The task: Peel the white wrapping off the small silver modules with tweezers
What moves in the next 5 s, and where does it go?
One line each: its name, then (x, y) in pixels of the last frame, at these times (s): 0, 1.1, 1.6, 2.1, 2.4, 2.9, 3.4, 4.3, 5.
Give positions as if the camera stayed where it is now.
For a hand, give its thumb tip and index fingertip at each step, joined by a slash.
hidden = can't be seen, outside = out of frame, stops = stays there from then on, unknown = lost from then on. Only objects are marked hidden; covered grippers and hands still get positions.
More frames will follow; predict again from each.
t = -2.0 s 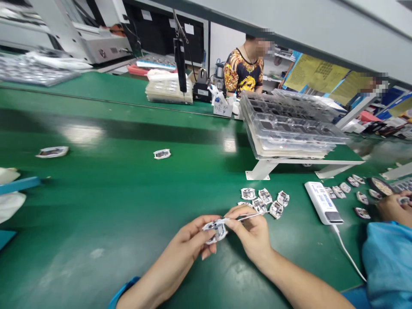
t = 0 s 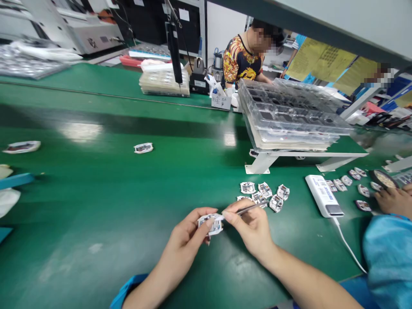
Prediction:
small white and silver module: (212, 224) (215, 225) (217, 226) (216, 227) (217, 226) (215, 227) (214, 224) (210, 231) (212, 233)
metal tweezers: (245, 209) (240, 207) (240, 208) (240, 211) (241, 209) (241, 211) (244, 208) (247, 230) (241, 215)
left hand: (219, 218)/(219, 214) (216, 222)/(221, 218) (217, 227)/(223, 220) (217, 226)/(223, 217) (216, 227)/(223, 218) (216, 227)/(223, 218) (212, 216)/(219, 215) (215, 216)/(213, 224) (217, 219)/(215, 229)
right hand: (225, 213)/(226, 214) (225, 210)/(226, 212) (225, 212)/(227, 213) (225, 216)/(228, 215) (225, 213)/(228, 214) (224, 217)/(227, 216) (226, 213)/(228, 210) (220, 232)/(219, 232) (222, 222)/(223, 223)

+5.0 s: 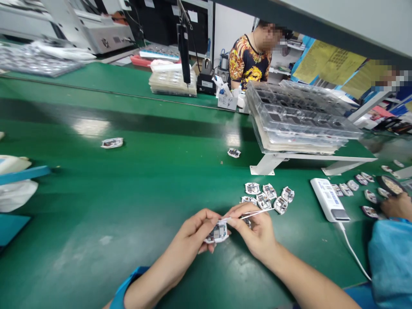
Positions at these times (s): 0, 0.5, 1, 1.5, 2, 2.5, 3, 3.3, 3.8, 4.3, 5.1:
small white and silver module: (218, 232) (216, 230) (216, 229) (215, 226) (217, 225) (186, 149) (177, 144) stops
small white and silver module: (234, 153) (234, 153) (234, 153) (234, 153) (234, 153) (234, 153) (234, 153) (234, 149) (235, 224) (226, 224) (230, 218)
metal tweezers: (248, 215) (247, 214) (243, 213) (247, 219) (247, 214) (250, 219) (251, 222) (255, 217) (250, 216) (246, 215) (251, 204)
left hand: (224, 218)/(222, 228) (224, 215)/(220, 225) (223, 217)/(221, 223) (222, 217)/(222, 221) (226, 238)/(223, 218) (198, 153)/(191, 146) (217, 155)/(213, 143) (226, 162)/(218, 155) (232, 229)/(230, 213) (229, 232)/(231, 217) (226, 217)/(226, 210)
right hand: (229, 220)/(230, 221) (229, 219)/(231, 218) (229, 218)/(230, 217) (228, 221)/(229, 221) (231, 216)/(230, 215) (230, 221)/(232, 219) (228, 225)/(233, 219) (237, 217)/(238, 214) (231, 218)/(231, 218) (228, 219)/(228, 219) (234, 205)/(236, 207)

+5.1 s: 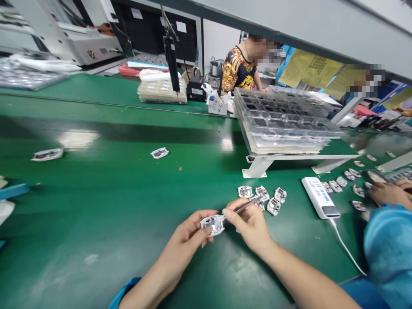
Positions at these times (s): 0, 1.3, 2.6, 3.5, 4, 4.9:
left hand: (217, 224)/(218, 216) (220, 227)/(220, 218) (215, 217)/(219, 220) (213, 218)/(218, 220) (215, 223)/(220, 220) (216, 231)/(221, 225)
right hand: (224, 210)/(227, 213) (226, 209)/(229, 211) (221, 216)/(223, 217) (222, 217)/(224, 217) (223, 213)/(225, 214) (223, 219)/(225, 217)

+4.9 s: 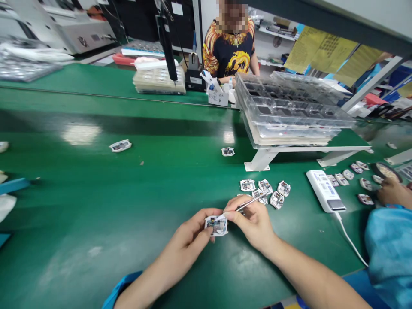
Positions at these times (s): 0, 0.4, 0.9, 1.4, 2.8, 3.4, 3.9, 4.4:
small white and silver module: (217, 226) (216, 227) (211, 223) (209, 231) (203, 233) (207, 230) (215, 223) (213, 226)
metal tweezers: (241, 207) (241, 207) (243, 205) (244, 207) (241, 217) (242, 213) (243, 211) (242, 219)
left hand: (217, 226)/(223, 219) (216, 227)/(223, 221) (212, 211)/(217, 213) (215, 211)/(216, 221) (217, 214)/(216, 225) (217, 214)/(214, 224) (217, 216)/(217, 218) (216, 215)/(216, 220)
right hand: (224, 214)/(227, 212) (223, 215)/(225, 215) (226, 207)/(229, 205) (224, 213)/(226, 212) (222, 220)/(221, 222) (222, 219)/(223, 220) (225, 214)/(225, 214) (222, 220)/(222, 221)

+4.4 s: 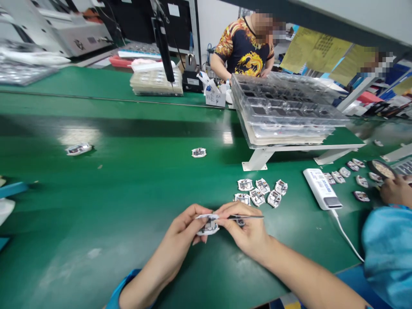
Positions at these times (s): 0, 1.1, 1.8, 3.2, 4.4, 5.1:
small white and silver module: (207, 224) hidden (130, 147) stops
small white and silver module: (198, 153) (198, 153) (221, 218) (210, 218) stops
metal tweezers: (238, 217) (237, 216) (246, 209) (239, 213) (240, 206) (240, 200)
left hand: (213, 214)/(213, 219) (188, 152)/(180, 142) (223, 222)/(221, 209) (214, 212)/(216, 207) (218, 216)/(217, 212) (221, 225)/(218, 213)
right hand: (218, 219)/(218, 220) (218, 218)/(219, 217) (226, 212)/(227, 211) (218, 220)/(219, 220) (223, 210)/(226, 210) (224, 205)/(228, 206)

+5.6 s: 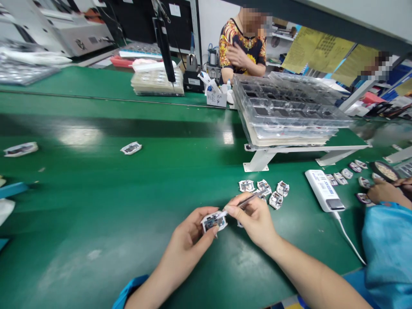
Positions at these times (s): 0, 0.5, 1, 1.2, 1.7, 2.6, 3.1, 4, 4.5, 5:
metal tweezers: (241, 203) (243, 207) (241, 207) (237, 210) (239, 205) (241, 204) (241, 206) (241, 208) (240, 208) (241, 205)
left hand: (222, 227)/(219, 214) (218, 215)/(217, 213) (213, 212)/(218, 213) (216, 214)/(219, 214) (217, 220)/(220, 213) (219, 225)/(223, 216) (219, 226)/(223, 216) (218, 225)/(223, 220) (217, 226)/(222, 216) (214, 216)/(218, 214)
right hand: (226, 207)/(229, 208) (224, 210)/(224, 212) (223, 210)/(225, 209) (220, 215)/(222, 213) (223, 209)/(225, 209) (224, 209)/(226, 210) (224, 213)/(227, 212) (222, 216)/(225, 216) (223, 213)/(226, 214) (225, 209)/(226, 205)

